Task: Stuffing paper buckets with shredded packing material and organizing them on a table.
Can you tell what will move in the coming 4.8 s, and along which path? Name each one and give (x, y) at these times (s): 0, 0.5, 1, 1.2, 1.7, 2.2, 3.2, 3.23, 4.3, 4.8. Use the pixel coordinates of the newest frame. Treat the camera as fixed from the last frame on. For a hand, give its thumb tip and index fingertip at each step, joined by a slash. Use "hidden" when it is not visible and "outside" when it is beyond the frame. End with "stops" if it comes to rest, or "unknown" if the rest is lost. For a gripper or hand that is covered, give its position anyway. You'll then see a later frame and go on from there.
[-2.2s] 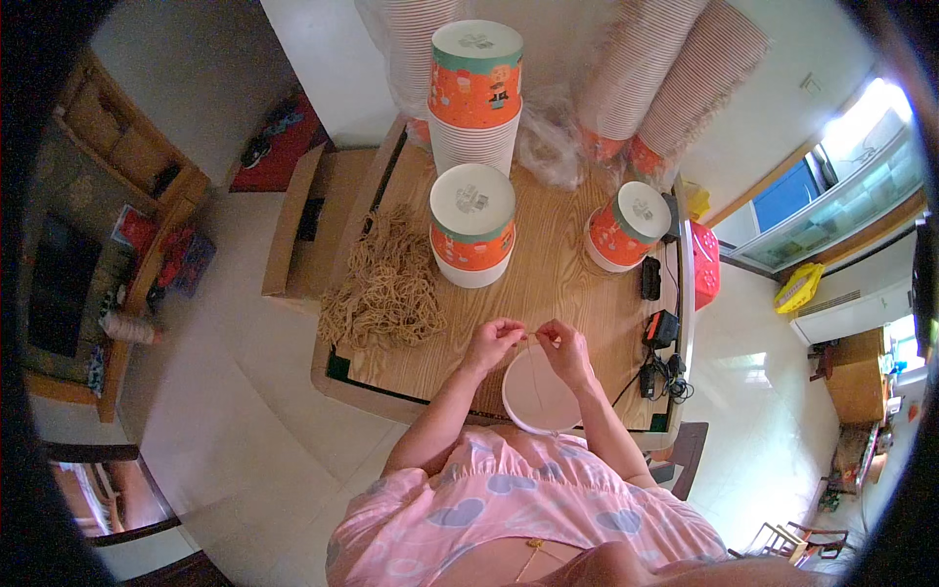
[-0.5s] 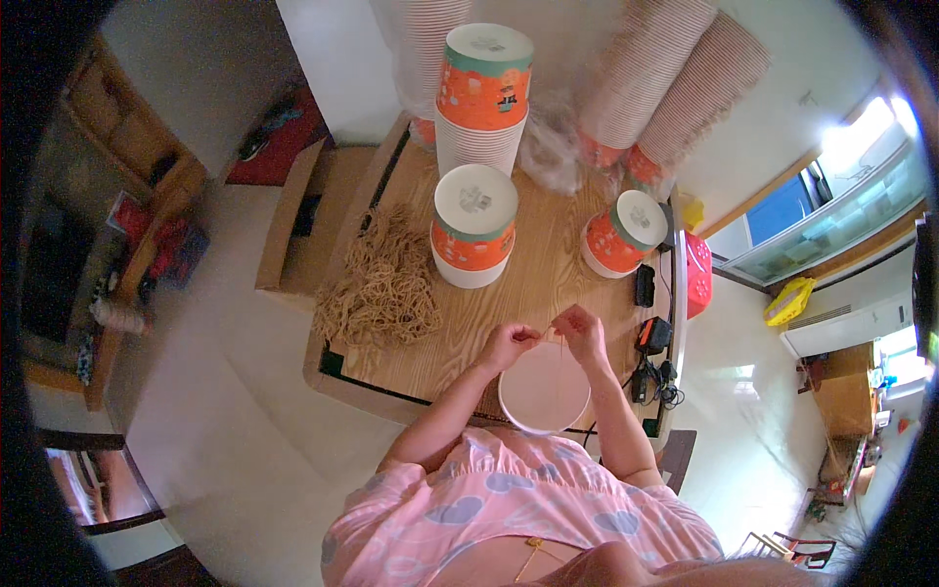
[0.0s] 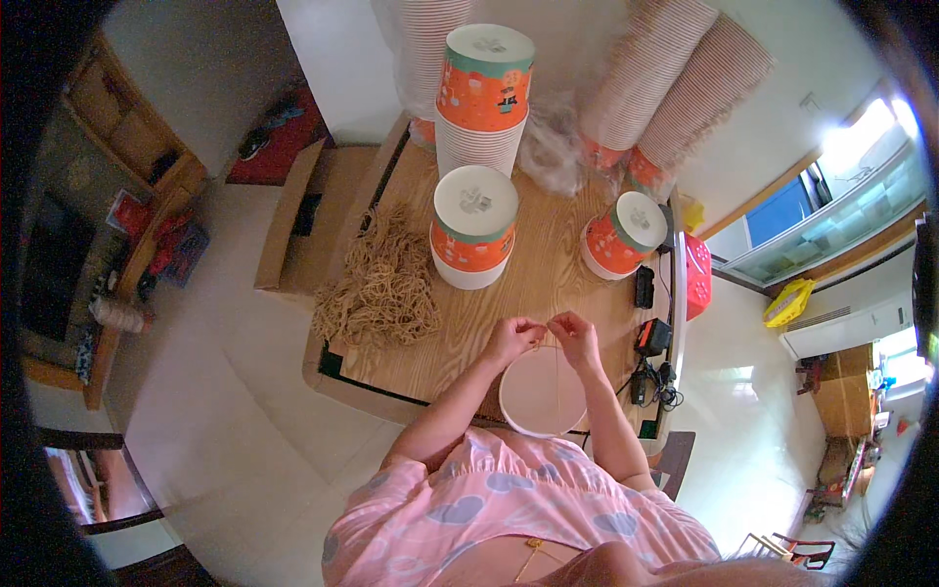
piece of brown twine: (549, 332) (545, 332) (546, 330) (547, 331) (542, 328) (544, 329) (555, 327) (555, 327) (554, 341) (551, 360)
left hand: (540, 331)/(542, 330) (537, 330)/(538, 329) (537, 332)/(539, 326) (542, 335)/(543, 330) (539, 332)/(540, 332) (538, 332)/(539, 330) (533, 336)/(535, 338) (532, 337)/(534, 339) (534, 351)/(539, 340) (540, 368)/(544, 360)
right hand: (551, 325)/(553, 325) (549, 329)/(550, 326) (548, 327)/(548, 325) (550, 326)/(550, 322) (548, 326)/(547, 323) (546, 319)/(546, 320) (556, 322)/(557, 323) (556, 322)/(557, 323) (575, 346)/(577, 349) (567, 354)/(569, 353)

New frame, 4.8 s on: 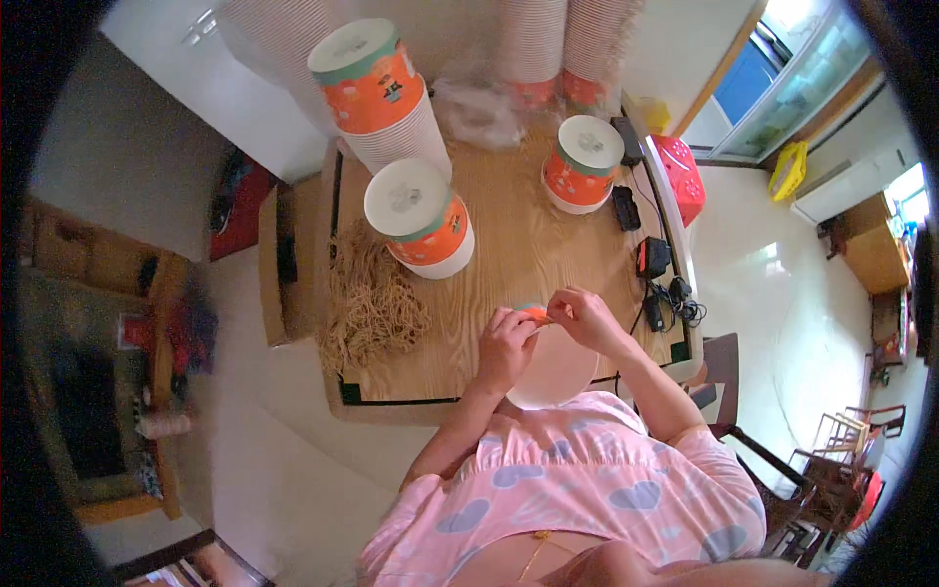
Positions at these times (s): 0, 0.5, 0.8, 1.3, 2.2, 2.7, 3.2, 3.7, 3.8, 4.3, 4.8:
orange paper bucket: (549, 360) (544, 362) (545, 361) (536, 358) (544, 331) (611, 125) (598, 140) (582, 154) stops
piece of brown twine: (543, 323) (538, 332) (537, 332) (530, 328) (516, 302) hidden hidden hidden hidden hidden hidden
left hand: (535, 334)/(536, 325) (538, 339)/(536, 326) (537, 339)/(539, 329) (520, 333)/(519, 329) (508, 311)/(497, 304) (495, 315)/(482, 298) stops
right hand: (556, 312)/(558, 310) (547, 322)/(548, 321) (548, 325)/(549, 322) (550, 322)/(552, 319) (593, 301)/(581, 280) (671, 151)/(668, 124) (643, 157)/(639, 134) (621, 173)/(615, 152) (621, 174)/(615, 152) (618, 180)/(612, 161) (617, 183)/(610, 165)

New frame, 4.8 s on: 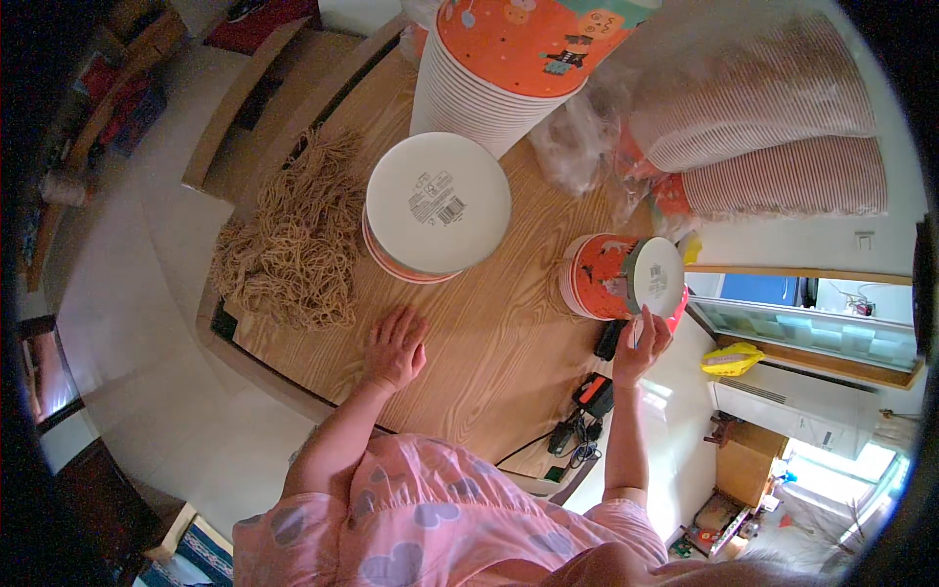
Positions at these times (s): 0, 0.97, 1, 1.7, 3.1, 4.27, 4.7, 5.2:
orange paper bucket: (436, 205) (436, 205) (436, 205) (443, 204) (441, 389) (462, 406) stops
piece of brown twine: hidden hidden hidden hidden hidden (293, 261) (118, 378) (406, 438)
left hand: (418, 348)/(422, 324) (419, 344)/(420, 320) (421, 344)/(422, 320) (375, 217)/(374, 215) (322, 290)/(322, 285) (269, 238)/(271, 237) (52, 345)/(54, 333) (400, 443)/(395, 439)
right hand: (634, 324)/(645, 309) (614, 332)/(642, 308) (614, 331)/(641, 309) (491, 241)/(484, 242) (495, 418)/(497, 408) (480, 446)/(479, 440) (472, 451)/(472, 444) (429, 441)/(420, 436)

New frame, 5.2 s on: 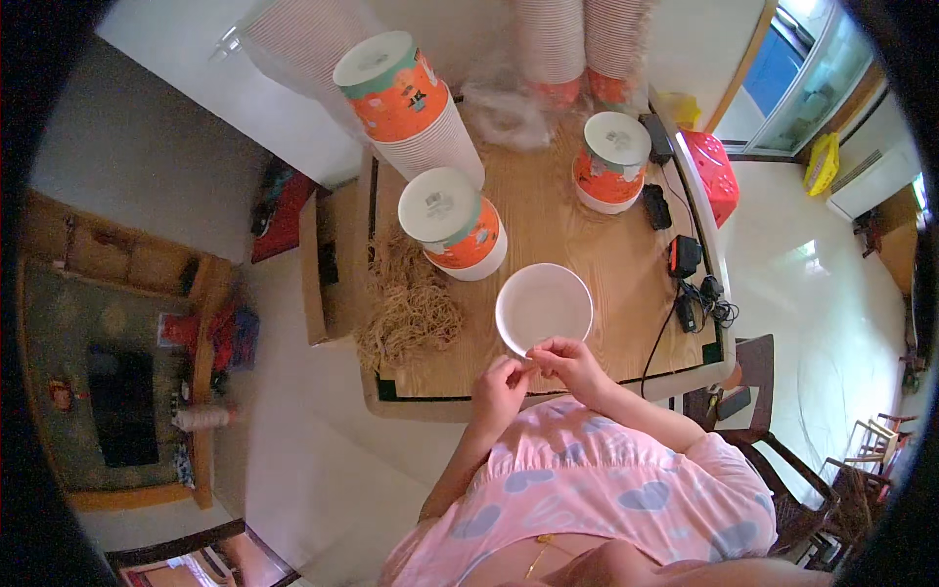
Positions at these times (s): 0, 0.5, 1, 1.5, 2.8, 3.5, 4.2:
orange paper bucket: (544, 310) (544, 310) (544, 310) (544, 310) (544, 310) (531, 353) (530, 355)
piece of brown twine: (525, 362) (526, 354) (545, 347) (567, 343) (537, 372) (541, 336) (545, 335)
left hand: (526, 372)/(521, 370) (480, 382)/(474, 383) (559, 358)/(551, 327) (552, 351)/(552, 351) (542, 352)/(540, 350) (542, 323)/(541, 327) (544, 322)/(544, 323)
right hand: (539, 351)/(533, 353) (574, 320)/(569, 322) (556, 346)/(556, 344) (575, 341)/(575, 335) (559, 283)/(562, 276) (572, 341)/(572, 318) (570, 343)/(568, 320)

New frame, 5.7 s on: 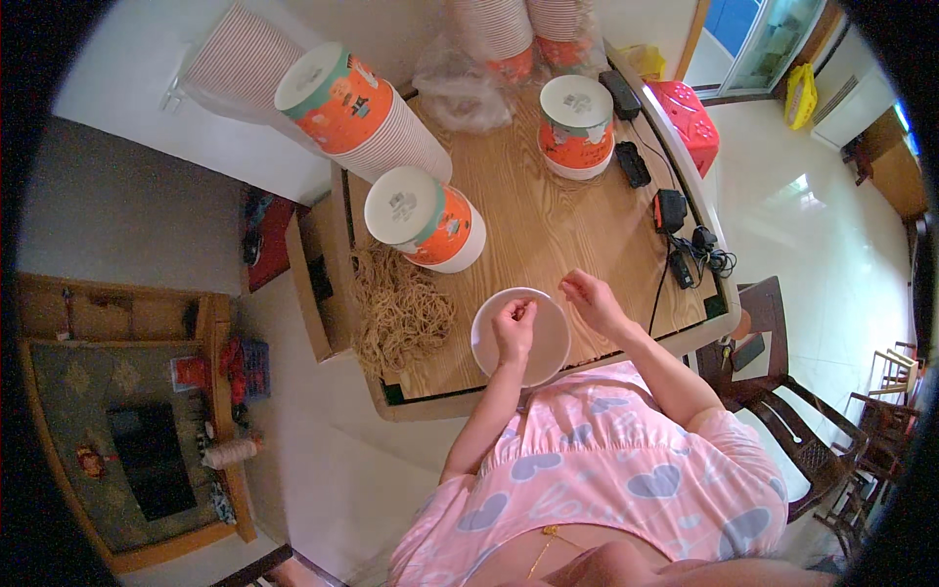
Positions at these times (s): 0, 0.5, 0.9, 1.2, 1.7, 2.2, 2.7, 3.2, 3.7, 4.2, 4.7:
orange paper bucket: (521, 338) (521, 337) (521, 337) (522, 335) (570, 332) (573, 335) (584, 332) stops
piece of brown twine: (536, 307) (540, 302) (538, 295) (551, 290) (542, 280) (535, 279) (547, 283) (544, 301) stops
left hand: (532, 301)/(532, 303) (532, 300)/(532, 300) (534, 299)/(533, 297) (534, 304)/(527, 279) (540, 289)/(536, 286) (537, 283)/(538, 281) (545, 287)/(545, 287) (542, 319)/(535, 313) (539, 302)/(531, 300) (537, 322)/(540, 312) (539, 308)/(535, 308)
right hand: (565, 288)/(567, 288) (554, 289)/(552, 286) (543, 289)/(541, 293) (550, 275)/(551, 279) (539, 270)/(544, 267) (534, 275)/(535, 270) (540, 274)/(552, 270) (549, 282)/(552, 279) (542, 282)/(546, 281) (543, 283)/(547, 283) (552, 297)/(554, 295)

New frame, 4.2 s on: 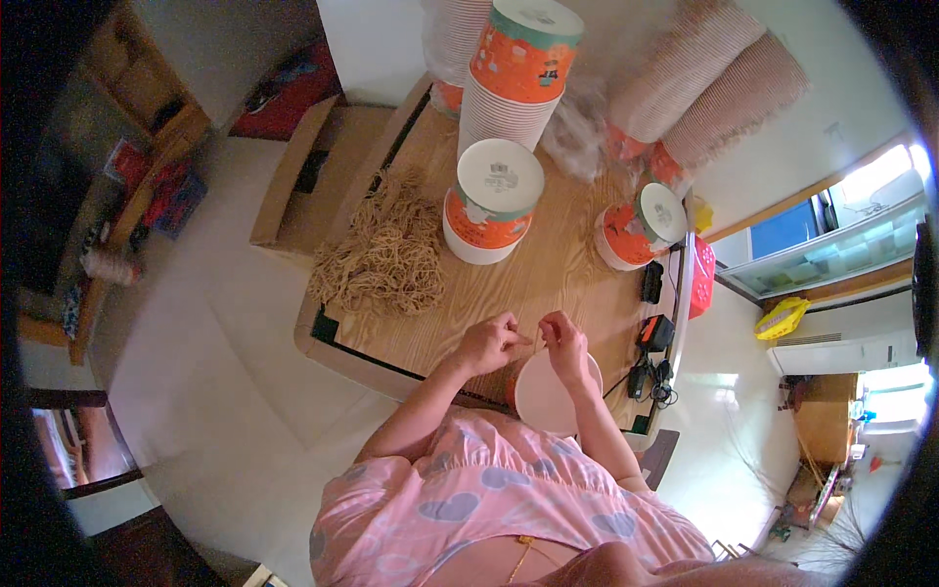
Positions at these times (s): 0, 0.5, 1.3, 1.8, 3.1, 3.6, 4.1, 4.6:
piece of brown twine: (536, 342) (537, 341) (530, 344) (521, 339) (518, 344) stops
left hand: (516, 352)/(525, 346) (529, 343)/(524, 340) (520, 338)/(525, 340) (521, 343)/(521, 341) (507, 347)/(506, 345) (506, 343)/(508, 339) (503, 337)/(505, 340) (509, 344)/(510, 341)
right hand: (544, 324)/(545, 326) (545, 341)/(549, 340) (539, 353)/(537, 343) (534, 344)/(536, 322) (527, 346)/(530, 341) stops

